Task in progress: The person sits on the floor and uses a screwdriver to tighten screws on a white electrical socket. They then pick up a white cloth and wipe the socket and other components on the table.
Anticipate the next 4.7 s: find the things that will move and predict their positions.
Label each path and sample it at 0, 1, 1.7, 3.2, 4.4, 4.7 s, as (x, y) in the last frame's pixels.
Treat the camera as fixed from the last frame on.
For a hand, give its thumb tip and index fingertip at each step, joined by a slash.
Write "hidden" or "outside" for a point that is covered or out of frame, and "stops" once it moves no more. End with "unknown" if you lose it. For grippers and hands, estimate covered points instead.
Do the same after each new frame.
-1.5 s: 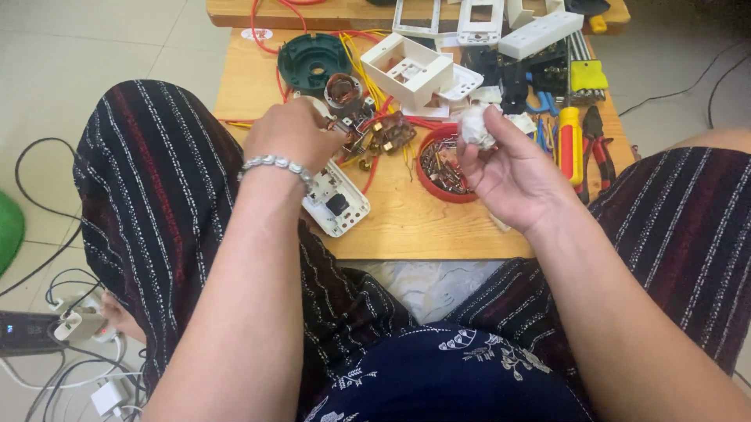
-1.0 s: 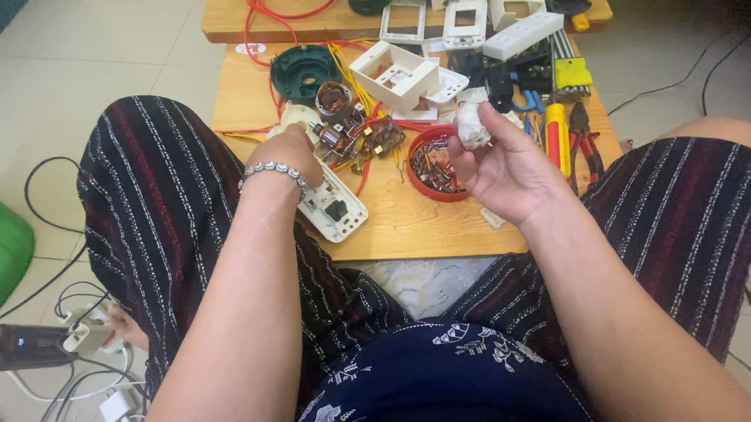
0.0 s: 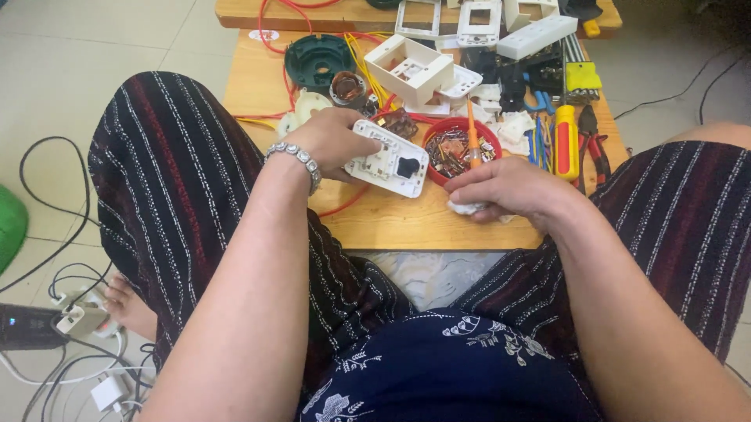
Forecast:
white electrical socket plate with black switch: (388, 159) (460, 154) (454, 159) (455, 130) (468, 116) (464, 115)
crumpled white cloth: (466, 205) (471, 119) (460, 137) (483, 130) stops
left hand: (376, 148)/(372, 134) (444, 139)/(448, 133) (447, 126)/(456, 132) (442, 114)/(448, 99) (470, 127)/(472, 105) (469, 125)/(466, 105)
right hand: (456, 202)/(452, 192) (467, 134)/(472, 110) (455, 144)/(454, 132) (473, 134)/(477, 123) (469, 137)/(474, 133) (468, 139)/(474, 131)

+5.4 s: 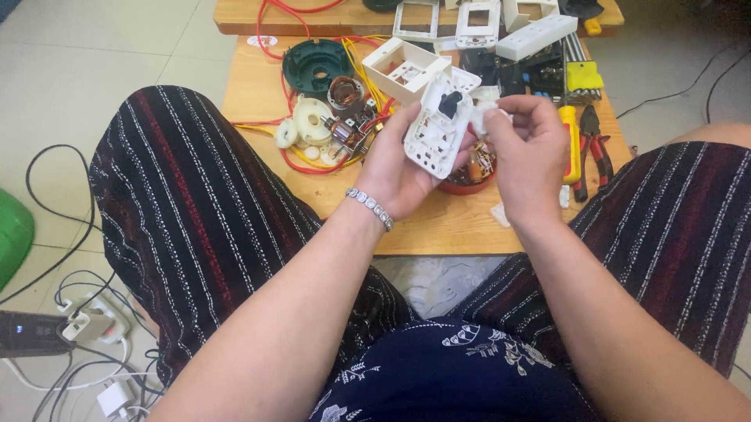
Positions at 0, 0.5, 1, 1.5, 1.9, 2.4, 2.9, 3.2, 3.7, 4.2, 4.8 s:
white electrical socket plate with black switch: (441, 121) (426, 114) (454, 130) (448, 121) (450, 125) (454, 129) (452, 130) (440, 121) (444, 119) (434, 118) (431, 120)
crumpled white cloth: (492, 118) (461, 132) (498, 111) (505, 112) (481, 120) (491, 122) (488, 128) (486, 122) (485, 137) (468, 151) (469, 149)
left hand: (421, 95)/(447, 105) (400, 81)/(427, 88) (436, 95)/(461, 111) (423, 92)/(453, 107) (428, 92)/(459, 110) (436, 95)/(464, 115) (441, 94)/(463, 113) (417, 86)/(449, 100) (418, 85)/(444, 90) (408, 85)/(442, 93) (402, 87)/(436, 93)
right hand: (491, 116)/(499, 105) (449, 147)/(453, 126) (485, 118)/(493, 106) (496, 111)/(510, 106) (477, 121)/(480, 115) (487, 125)/(488, 114) (481, 130)/(482, 123) (494, 119)/(496, 109) (471, 138)/(468, 129) (450, 153)/(450, 144) (450, 152)/(450, 143)

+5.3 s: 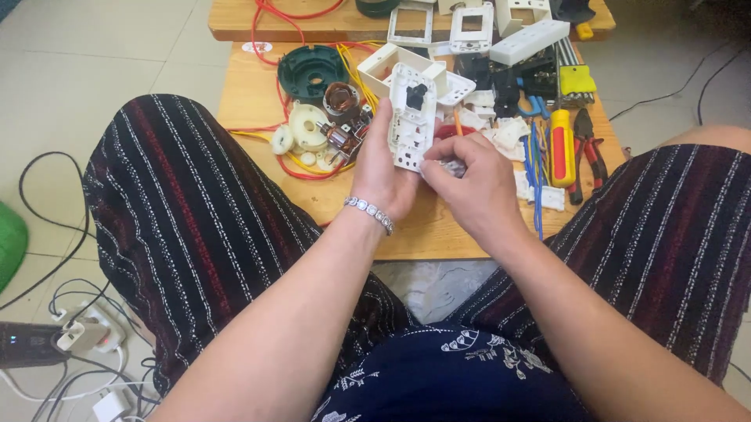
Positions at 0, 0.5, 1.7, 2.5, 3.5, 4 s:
white electrical socket plate with black switch: (412, 118) (426, 113) (420, 112) (420, 107) (472, 110) (434, 104)
crumpled white cloth: (446, 168) (438, 163) (440, 163) (464, 129) (467, 167) (441, 143)
left hand: (382, 93)/(408, 99) (394, 95)/(425, 101) (386, 91)/(422, 91) (381, 92)/(425, 81) (469, 120)/(475, 80) (420, 107)/(426, 78)
right hand: (426, 168)/(425, 161) (417, 164)/(419, 154) (428, 158)/(421, 152) (458, 131)/(460, 124) (458, 133)/(448, 135) (441, 146)/(437, 127)

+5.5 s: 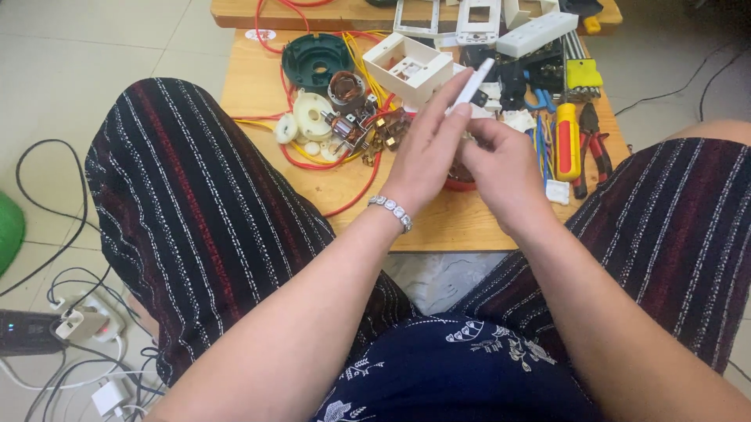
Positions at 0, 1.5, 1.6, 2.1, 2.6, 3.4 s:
white electrical socket plate with black switch: (471, 94) (461, 148) (457, 152) (461, 150) (454, 128) (450, 126)
crumpled white cloth: (467, 138) (483, 110) (479, 115) (487, 114) (511, 106) (500, 112)
left hand: (461, 112)/(471, 75) (458, 104)/(470, 87) (458, 110)/(469, 86) (460, 109)/(472, 93) (432, 98)/(462, 107) (419, 97)/(454, 102)
right hand: (461, 143)/(451, 134) (475, 120)/(483, 103) (470, 128)/(477, 112) (476, 123)/(483, 108) (515, 106)/(511, 100) (495, 111)/(493, 114)

